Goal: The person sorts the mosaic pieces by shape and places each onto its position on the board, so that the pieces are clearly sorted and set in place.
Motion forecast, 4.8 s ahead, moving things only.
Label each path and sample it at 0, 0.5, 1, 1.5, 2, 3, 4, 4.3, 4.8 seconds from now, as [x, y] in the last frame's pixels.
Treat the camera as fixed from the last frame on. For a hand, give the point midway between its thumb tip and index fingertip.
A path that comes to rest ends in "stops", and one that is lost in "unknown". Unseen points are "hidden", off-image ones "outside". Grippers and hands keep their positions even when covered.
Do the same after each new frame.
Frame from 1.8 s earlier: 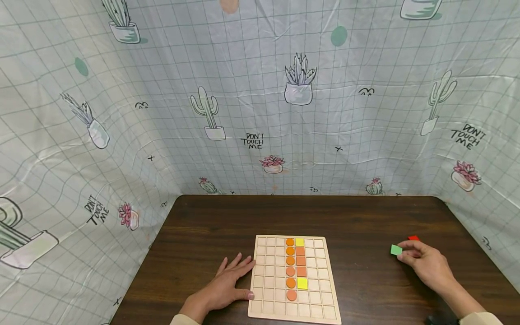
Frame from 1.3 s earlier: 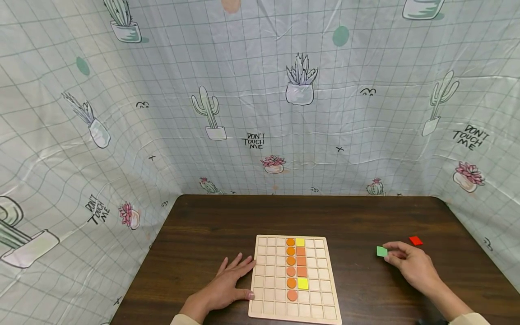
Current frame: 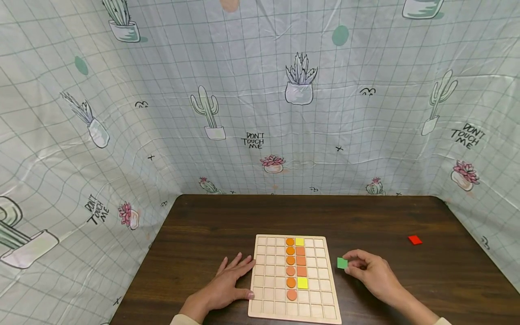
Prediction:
green square mosaic tile: [342, 264] [330, 272] [321, 281] [313, 293] [307, 296] stops
right hand: [343, 263] [331, 270] [323, 279] [313, 291] [309, 294] [306, 295] [311, 287] [313, 283] [323, 271]

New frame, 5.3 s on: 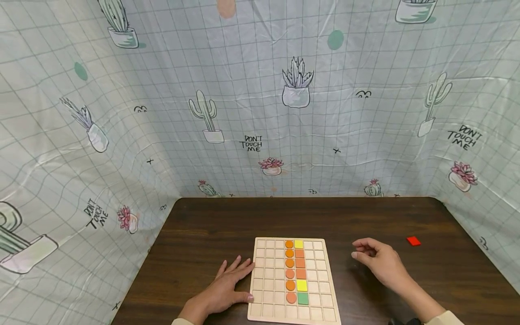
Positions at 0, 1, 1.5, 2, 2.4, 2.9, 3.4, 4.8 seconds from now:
red square mosaic tile: [414, 241] [414, 241] [414, 241] [413, 239] [412, 240] [411, 239] [408, 241] [371, 246]
right hand: [352, 249] [405, 231] [416, 233] [413, 236] [413, 238] [411, 236] [409, 237] [372, 244]

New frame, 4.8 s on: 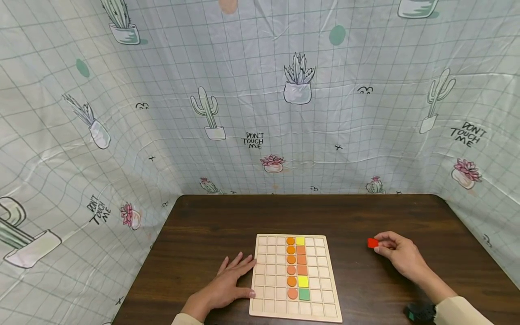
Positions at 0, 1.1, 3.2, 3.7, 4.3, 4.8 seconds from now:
red square mosaic tile: [373, 243] [356, 252] [313, 293] [308, 308] stops
right hand: [374, 242] [357, 252] [314, 293] [310, 308] stops

